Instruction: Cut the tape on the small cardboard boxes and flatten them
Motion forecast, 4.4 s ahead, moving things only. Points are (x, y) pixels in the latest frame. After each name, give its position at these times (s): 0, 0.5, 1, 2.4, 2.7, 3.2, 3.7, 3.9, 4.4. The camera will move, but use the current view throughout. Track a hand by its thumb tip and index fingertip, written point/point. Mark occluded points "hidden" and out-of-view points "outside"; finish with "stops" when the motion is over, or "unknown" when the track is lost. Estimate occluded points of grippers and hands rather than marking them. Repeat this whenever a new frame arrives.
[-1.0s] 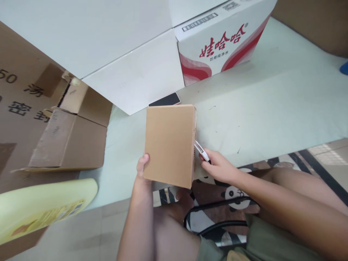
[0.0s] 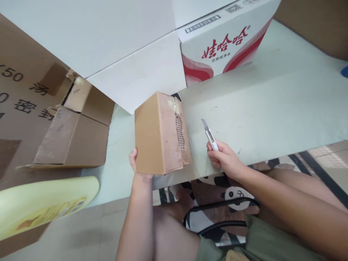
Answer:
small brown cardboard box: (162, 134) (172, 131) (176, 129) (171, 126) (167, 125) (170, 128) stops
white utility knife: (210, 138) (217, 136) (218, 131) (223, 130) (206, 143) (198, 141) stops
left hand: (135, 148)/(144, 143) (145, 155)/(156, 142) (157, 156)/(155, 139) (162, 156)/(162, 144) (147, 159)/(154, 136) (143, 153)/(153, 140) stops
right hand: (208, 155)/(211, 151) (201, 156)/(207, 145) (204, 145)/(210, 141) (212, 132)/(218, 136) (209, 144)/(200, 148) (204, 147)/(193, 145) (204, 148)/(194, 145) stops

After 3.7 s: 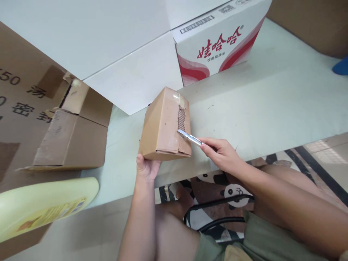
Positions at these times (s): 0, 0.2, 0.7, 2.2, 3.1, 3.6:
small brown cardboard box: (166, 126) (166, 127) (168, 127) (162, 126) (168, 124) (153, 127)
white utility knife: (194, 139) (193, 140) (194, 141) (204, 142) (204, 150) (216, 129)
left hand: (139, 154)/(150, 140) (139, 153)/(149, 139) (139, 154)/(150, 139) (159, 156)/(146, 140) (164, 153)/(155, 142) (152, 148)/(141, 141)
right hand: (200, 146)/(190, 144) (200, 146)/(191, 144) (201, 148)/(190, 144) (205, 145)/(198, 145) (206, 153)/(195, 149) (218, 132)/(214, 125)

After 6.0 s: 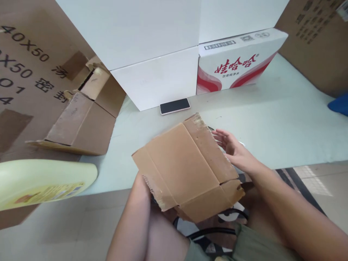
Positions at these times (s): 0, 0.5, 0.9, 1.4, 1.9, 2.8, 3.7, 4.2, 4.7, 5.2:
small brown cardboard box: (186, 167) (201, 169) (185, 131) (226, 101) (281, 60) stops
small brown cardboard box: (82, 125) (82, 125) (82, 125) (82, 125) (82, 125) (135, 137) (191, 161) (172, 127) (167, 134) (162, 140)
white utility knife: (213, 130) (213, 130) (213, 130) (213, 130) (213, 130) (213, 130) (213, 130) (213, 130) (213, 130) (223, 131)
right hand: (217, 154)/(214, 132) (219, 142)/(221, 144) (234, 140)/(215, 145) unknown

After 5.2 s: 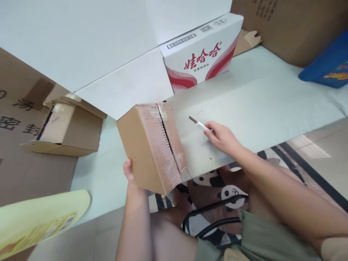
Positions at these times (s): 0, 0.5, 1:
white utility knife: (203, 127) (190, 152) (190, 155)
right hand: (205, 132)/(204, 133) (194, 155)/(195, 163) (193, 159)/(193, 167)

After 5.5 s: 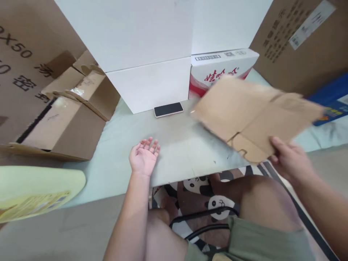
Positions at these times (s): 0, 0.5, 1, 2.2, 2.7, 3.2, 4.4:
small brown cardboard box: (254, 116) (278, 78) stops
small brown cardboard box: (64, 129) (64, 129) (66, 134) (174, 152) (159, 160) (154, 126) (157, 146)
white utility knife: hidden (219, 136) (219, 136) (219, 136) (219, 136) (219, 136) (212, 133)
left hand: (141, 143)/(144, 143) (130, 144)/(131, 147) (103, 155)/(104, 161) (151, 141)/(139, 127) (141, 142)/(148, 137) (136, 149)/(138, 138) (139, 145)/(154, 140)
right hand: (267, 137)/(269, 148) (218, 107)/(221, 103) (35, 159)/(21, 145) (199, 151)/(204, 130) (200, 156)/(191, 147) (197, 162)/(186, 149) (213, 137)/(208, 136)

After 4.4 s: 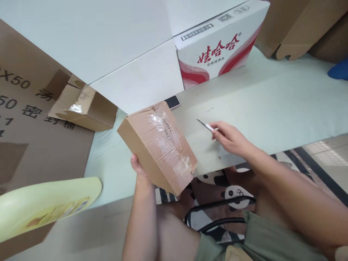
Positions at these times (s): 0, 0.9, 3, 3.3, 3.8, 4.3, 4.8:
small brown cardboard box: (158, 147) (162, 148) (161, 143) (172, 179) (184, 186) (194, 186) (173, 157)
white utility knife: (209, 128) (197, 146) (216, 127) stops
left hand: (131, 154)/(149, 144) (136, 162)/(146, 146) (137, 156)/(136, 152) unknown
right hand: (212, 131)/(207, 131) (204, 151)/(194, 147) (199, 154)/(191, 145) (209, 146)/(198, 135) (217, 177)/(197, 167) (205, 140)/(200, 137) (209, 138)/(201, 130)

